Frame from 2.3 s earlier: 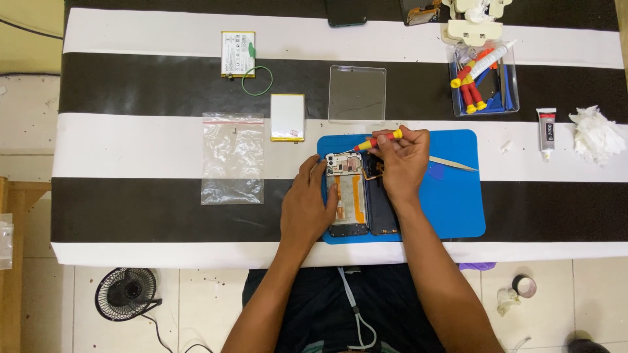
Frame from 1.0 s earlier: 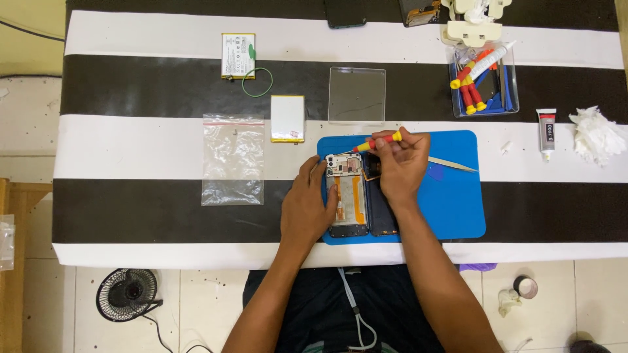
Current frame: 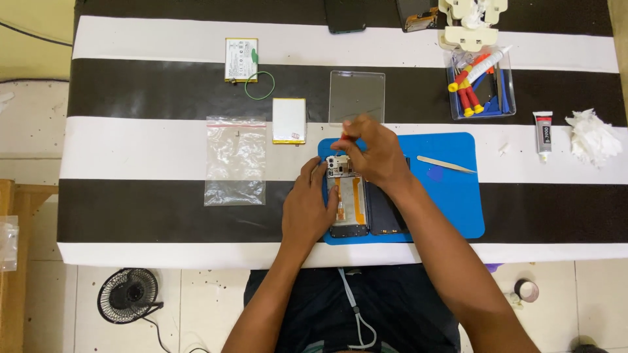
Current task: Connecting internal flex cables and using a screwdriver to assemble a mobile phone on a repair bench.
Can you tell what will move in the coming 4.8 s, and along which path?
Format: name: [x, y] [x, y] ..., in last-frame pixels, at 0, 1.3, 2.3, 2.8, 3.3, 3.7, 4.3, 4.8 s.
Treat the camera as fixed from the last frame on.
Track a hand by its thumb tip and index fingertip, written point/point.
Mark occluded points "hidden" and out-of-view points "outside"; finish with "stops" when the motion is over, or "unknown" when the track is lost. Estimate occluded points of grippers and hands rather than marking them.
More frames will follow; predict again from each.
red and yellow precision screwdriver: [345, 138] [338, 142] [337, 134] [343, 140] [342, 143] [340, 139] [339, 146] [380, 126]
right hand: [338, 142]/[345, 132] [336, 141]/[337, 133] [326, 140]/[334, 135] [337, 143]/[338, 132] [339, 141]/[339, 135] [340, 137]/[340, 144] [337, 135]/[340, 148] [387, 119]/[402, 117]

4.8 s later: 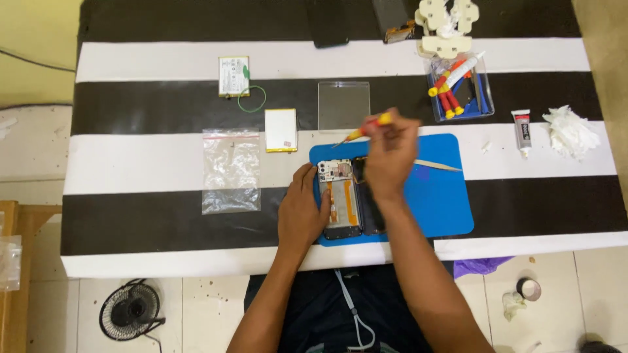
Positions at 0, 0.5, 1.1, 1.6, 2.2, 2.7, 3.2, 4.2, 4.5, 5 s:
red and yellow precision screwdriver: [364, 129] [389, 140] [391, 138] [390, 138] [388, 136] [392, 91] [379, 93] [390, 157] [387, 161] [386, 155]
right hand: [370, 123]/[384, 121] [405, 129]/[419, 122] [407, 129]/[422, 123] [406, 127]/[419, 122] [401, 128]/[416, 124] [406, 84]/[420, 79] [391, 86]/[402, 81] [406, 151]/[423, 146] [401, 157]/[419, 154] [400, 153]/[416, 151]

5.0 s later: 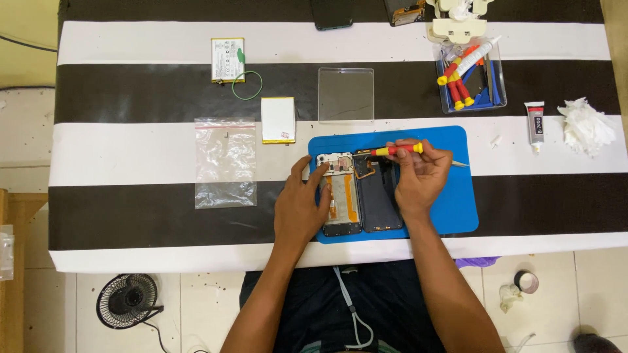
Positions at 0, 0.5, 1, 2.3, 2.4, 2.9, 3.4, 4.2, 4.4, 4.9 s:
red and yellow precision screwdriver: [389, 150] [388, 151] [382, 150] [384, 143] [384, 142] [369, 172] [379, 187] [379, 190] [381, 190] [389, 153]
right hand: [404, 148]/[422, 146] [403, 148]/[421, 146] [392, 148]/[407, 143] [398, 130]/[412, 126] [398, 130]/[412, 126] [379, 163]/[394, 152] [391, 182]/[408, 171] [392, 187]/[410, 180] [394, 186]/[412, 181] [404, 149]/[422, 149]

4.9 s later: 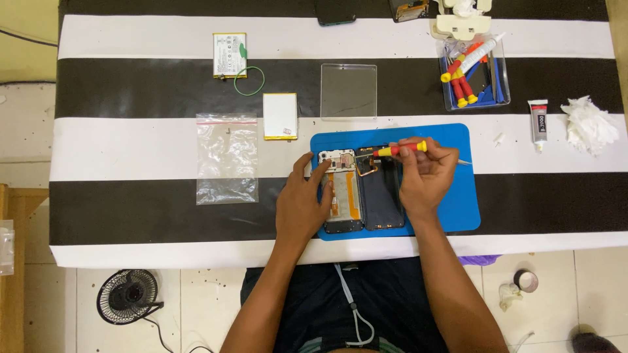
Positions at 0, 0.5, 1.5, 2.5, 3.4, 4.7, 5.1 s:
red and yellow precision screwdriver: [391, 150] [390, 147] [377, 145] [369, 132] stops
right hand: [407, 146]/[425, 147] [404, 144]/[420, 143] [384, 141]/[396, 138] [362, 135]/[376, 118] [364, 135]/[374, 124] [360, 130]/[367, 127] [364, 137]/[376, 124]

